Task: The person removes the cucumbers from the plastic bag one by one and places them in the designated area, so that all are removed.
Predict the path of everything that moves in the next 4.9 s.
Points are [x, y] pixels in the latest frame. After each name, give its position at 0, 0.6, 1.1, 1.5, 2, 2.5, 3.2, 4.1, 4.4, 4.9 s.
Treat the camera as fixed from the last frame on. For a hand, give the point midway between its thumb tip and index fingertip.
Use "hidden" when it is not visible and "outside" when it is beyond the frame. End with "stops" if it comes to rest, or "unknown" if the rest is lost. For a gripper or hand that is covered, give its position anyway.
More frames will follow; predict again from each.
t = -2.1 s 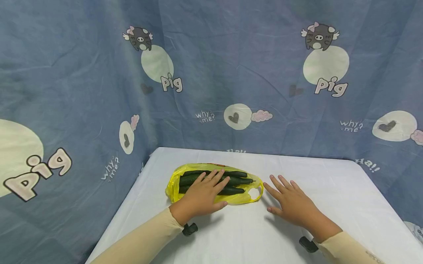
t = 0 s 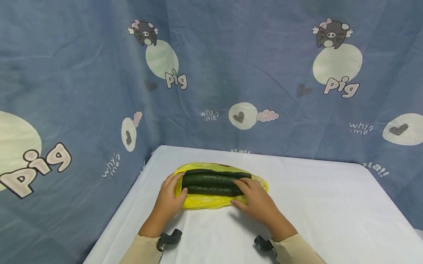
dark green cucumber: [218, 180] [218, 180] [217, 178] [217, 179] [217, 179] [217, 179] [223, 185] [262, 191] [276, 193] [295, 195]
right hand: [226, 190] [210, 183] [202, 178] [204, 178] [204, 179] [205, 180] [216, 185] [250, 191] [262, 193] [281, 195]

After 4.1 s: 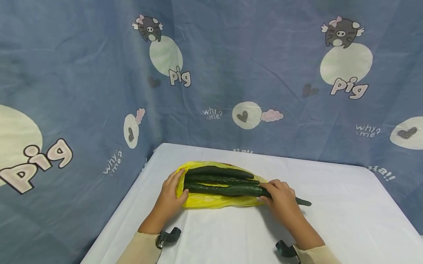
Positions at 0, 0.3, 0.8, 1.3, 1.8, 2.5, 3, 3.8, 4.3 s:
dark green cucumber: [266, 192] [280, 194] [299, 197] [321, 199] [330, 201] [330, 204] stops
right hand: [253, 191] [265, 194] [284, 196] [303, 198] [312, 198] [314, 201] [314, 201] [294, 195] [269, 192]

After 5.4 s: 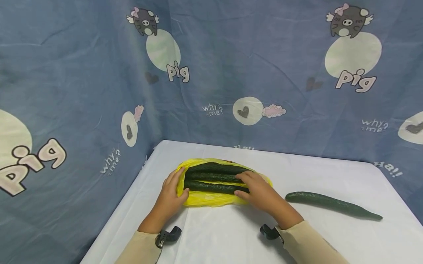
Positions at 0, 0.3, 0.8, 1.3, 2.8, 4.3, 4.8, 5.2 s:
dark green cucumber: [219, 167] [219, 167] [219, 167] [219, 166] [220, 167] [235, 182] [260, 191] [274, 197]
right hand: [228, 185] [220, 182] [209, 177] [205, 172] [200, 167] [218, 181] [238, 188] [252, 194]

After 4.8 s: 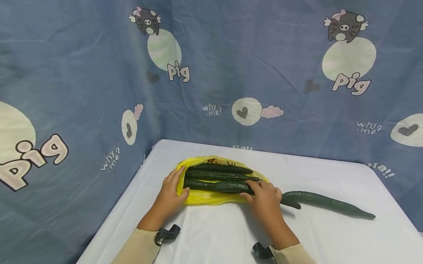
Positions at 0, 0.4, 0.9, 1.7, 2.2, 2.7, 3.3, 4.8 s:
dark green cucumber: [258, 190] [272, 195] [287, 203] [318, 212] [328, 210] stops
right hand: [237, 187] [250, 193] [265, 199] [292, 207] [304, 205] [305, 205] [306, 207] [270, 205]

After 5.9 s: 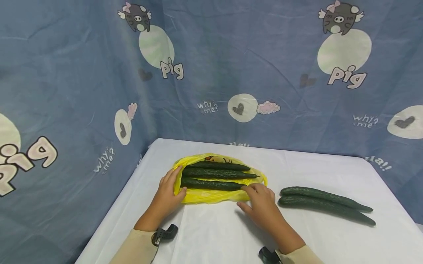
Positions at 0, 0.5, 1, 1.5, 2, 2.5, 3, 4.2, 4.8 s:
right hand: [233, 196] [223, 189] [212, 184] [206, 179] [200, 177] [194, 181] [195, 184] [197, 185] [205, 185]

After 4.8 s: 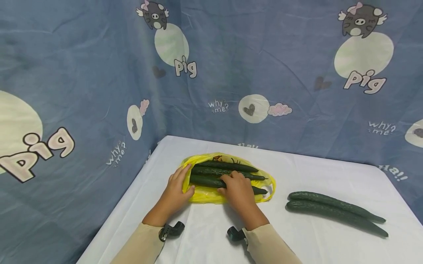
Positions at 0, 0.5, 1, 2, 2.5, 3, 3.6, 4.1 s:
dark green cucumber: [227, 184] [235, 189] [245, 192] [263, 198] [273, 203] [284, 205] [300, 209] [317, 212]
right hand: [213, 184] [222, 188] [233, 191] [251, 199] [259, 203] [270, 204] [285, 208] [301, 211]

